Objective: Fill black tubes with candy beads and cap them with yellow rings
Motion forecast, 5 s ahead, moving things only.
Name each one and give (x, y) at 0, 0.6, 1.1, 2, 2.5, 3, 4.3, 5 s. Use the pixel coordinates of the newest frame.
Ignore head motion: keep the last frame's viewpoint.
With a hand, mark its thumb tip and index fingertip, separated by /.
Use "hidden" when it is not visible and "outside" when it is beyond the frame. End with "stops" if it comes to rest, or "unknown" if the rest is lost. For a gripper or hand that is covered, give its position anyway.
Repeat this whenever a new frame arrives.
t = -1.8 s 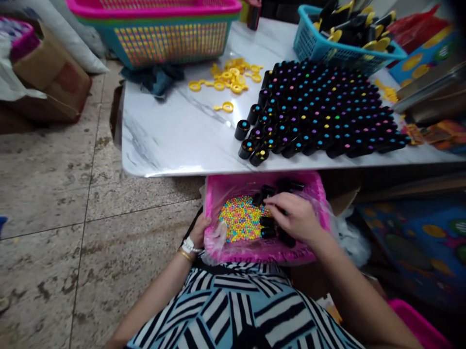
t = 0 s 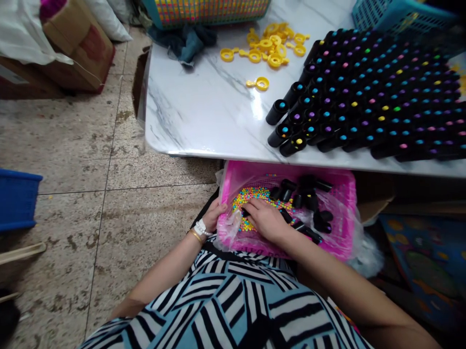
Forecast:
pink plastic-lined basket of candy beads: (287, 209) (289, 211) (288, 213) (288, 218) (293, 220) (403, 232) stops
black tube with purple tip: (248, 211) (246, 221) (276, 213) (278, 150) (269, 138) (269, 138) (264, 76) hidden
black tube with blue tip: (277, 111) (277, 111) (277, 111) (277, 111) (277, 111) (277, 111) (294, 50) (310, 31)
left hand: (228, 206)/(236, 195) (228, 207)/(236, 196) (228, 204)/(234, 197) (226, 200)/(233, 194) (231, 201)/(232, 195) (278, 155)/(261, 100) (275, 98)/(279, 68) (281, 31)/outside
right hand: (252, 214)/(245, 210) (247, 223)/(240, 218) (276, 218)/(274, 208) (274, 157)/(283, 151) (279, 199)/(275, 196) (297, 165)/(298, 156) (264, 145)/(260, 123) (263, 147)/(258, 132)

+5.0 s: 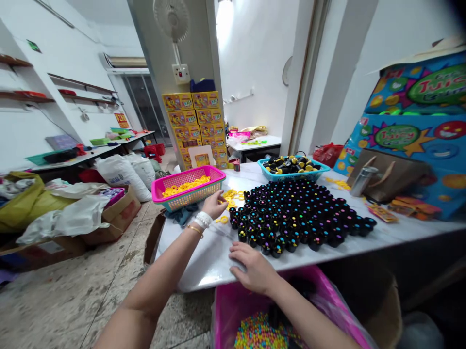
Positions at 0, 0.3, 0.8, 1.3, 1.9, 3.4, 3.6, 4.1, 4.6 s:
pink plastic-lined basket of candy beads: (288, 315) (288, 315) (288, 315) (288, 315) (288, 315) (292, 337) outside (280, 348) (286, 348)
black tube with purple tip: hidden hidden hidden hidden hidden (279, 311) (272, 315) (255, 347) (258, 337)
left hand: (228, 204)/(227, 193) (249, 188)/(247, 185) (248, 191)/(246, 190) (230, 200)/(230, 197) (238, 219)/(239, 208) outside/(237, 348) outside outside/(231, 324) outside
right hand: (234, 270)/(228, 260) (235, 268)/(228, 258) (235, 267)/(229, 259) (241, 271)/(236, 272) (235, 270)/(229, 262) (295, 324)/(288, 324) (283, 328)/(283, 330) outside/(254, 325) outside/(258, 348)

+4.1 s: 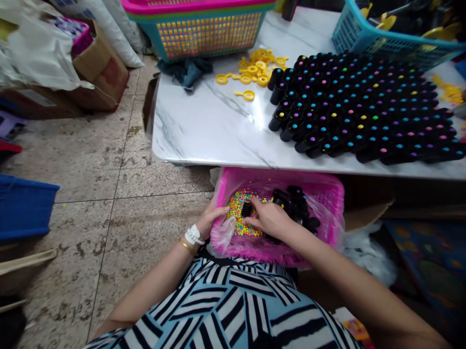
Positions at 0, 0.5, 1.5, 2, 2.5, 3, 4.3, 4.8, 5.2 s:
black tube with purple tip: (248, 209) (252, 205) (264, 212) (263, 215) (263, 209) (270, 157) (253, 215) (260, 224) (262, 212)
left hand: (231, 210)/(232, 194) (228, 228)/(230, 215) (227, 220)/(230, 209) (226, 219)/(229, 204) (225, 218)/(228, 207) (224, 217)/(227, 204) (265, 109)/(271, 106) (250, 122)/(249, 122) (246, 224)/(245, 222)
right hand: (248, 217)/(250, 199) (252, 213)/(250, 210) (270, 215)/(261, 209) (261, 221)/(260, 210) (263, 211)/(263, 201) (272, 162)/(275, 158) (260, 216)/(253, 210) (260, 227)/(253, 218) (267, 215)/(261, 209)

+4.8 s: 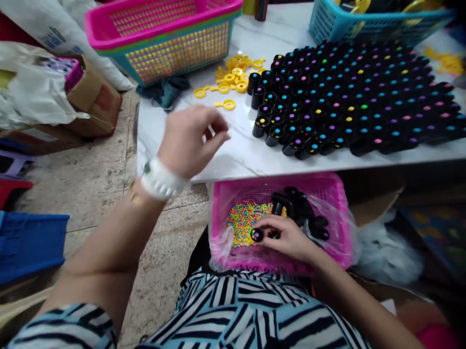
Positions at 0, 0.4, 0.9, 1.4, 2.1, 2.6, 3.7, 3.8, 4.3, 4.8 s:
black tube with purple tip: (259, 235) (260, 222) (259, 233) (272, 219) (263, 149) stops
black tube with purple tip: hidden hidden hidden hidden hidden (278, 209) (251, 232) (254, 229) (265, 217) (278, 201)
left hand: (228, 137)/(228, 136) (245, 236)/(244, 233) (225, 235)/(217, 216) (230, 229)/(232, 217) (229, 228)/(234, 219) (229, 231)/(235, 215) (226, 230)/(233, 215) stops
right hand: (260, 237)/(252, 229) (266, 223)/(259, 218) (262, 234)/(255, 228) (280, 222)/(275, 215) (269, 161)/(273, 164) (282, 210)/(277, 205) (253, 235)/(244, 226) (257, 232)/(249, 223) (275, 220)/(264, 213) (276, 205)/(280, 192)

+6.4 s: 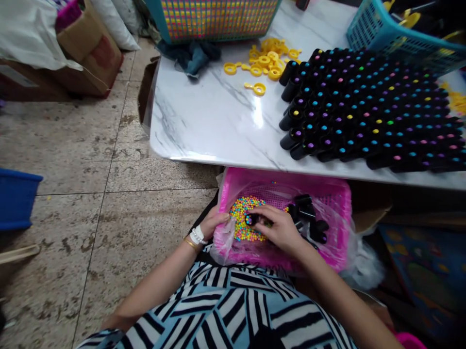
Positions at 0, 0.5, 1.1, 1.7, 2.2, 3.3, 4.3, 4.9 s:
pink plastic-lined basket of candy beads: (282, 218) (281, 222) (278, 222) (274, 223) (275, 218) (275, 215) (273, 222) (274, 222)
black tube with purple tip: (253, 220) (277, 207) (276, 199) (276, 141) stops
black tube with purple tip: hidden hidden hidden hidden (265, 207) (257, 227) (293, 189) (280, 151)
left hand: (229, 217)/(237, 202) (228, 216)/(235, 201) (224, 212)/(230, 207) (221, 212)/(227, 206) (222, 215)/(229, 206) (223, 214)/(230, 203) (221, 213)/(229, 201) (223, 209)/(228, 207)
right hand: (255, 223)/(248, 214) (273, 215)/(274, 202) (271, 206)/(276, 195) (275, 165)/(275, 173) (266, 216)/(269, 208) (261, 232)/(254, 222) (289, 192)/(302, 180) (274, 168)/(269, 160)

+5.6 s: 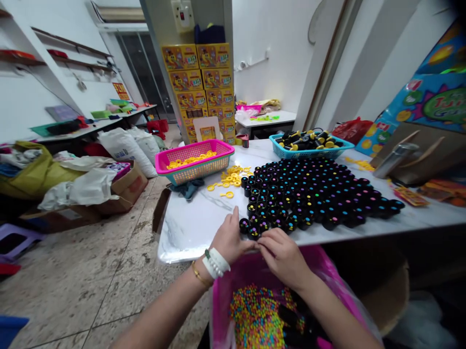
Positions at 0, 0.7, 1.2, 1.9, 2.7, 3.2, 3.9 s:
pink plastic-lined basket of candy beads: (288, 302) (288, 302) (288, 302) (283, 308) (279, 306) (281, 307) (280, 314)
black tube with purple tip: (244, 226) (239, 199) (244, 200) stops
black tube with purple tip: (253, 233) (253, 212) stops
black tube with blue tip: hidden hidden hidden (269, 307) (264, 325) (265, 334) (278, 277)
left hand: (257, 242)/(242, 206) (244, 212)/(240, 201) (237, 215)/(236, 197) (229, 323)/(226, 301) (235, 325)/(235, 318) (235, 325)/(237, 314) (233, 321)/(237, 310)
right hand: (261, 243)/(256, 245) (241, 231)/(237, 228) (295, 280)/(287, 278) (274, 322)/(261, 316) (268, 332)/(254, 316) (269, 339)/(252, 329) (272, 283)/(272, 267)

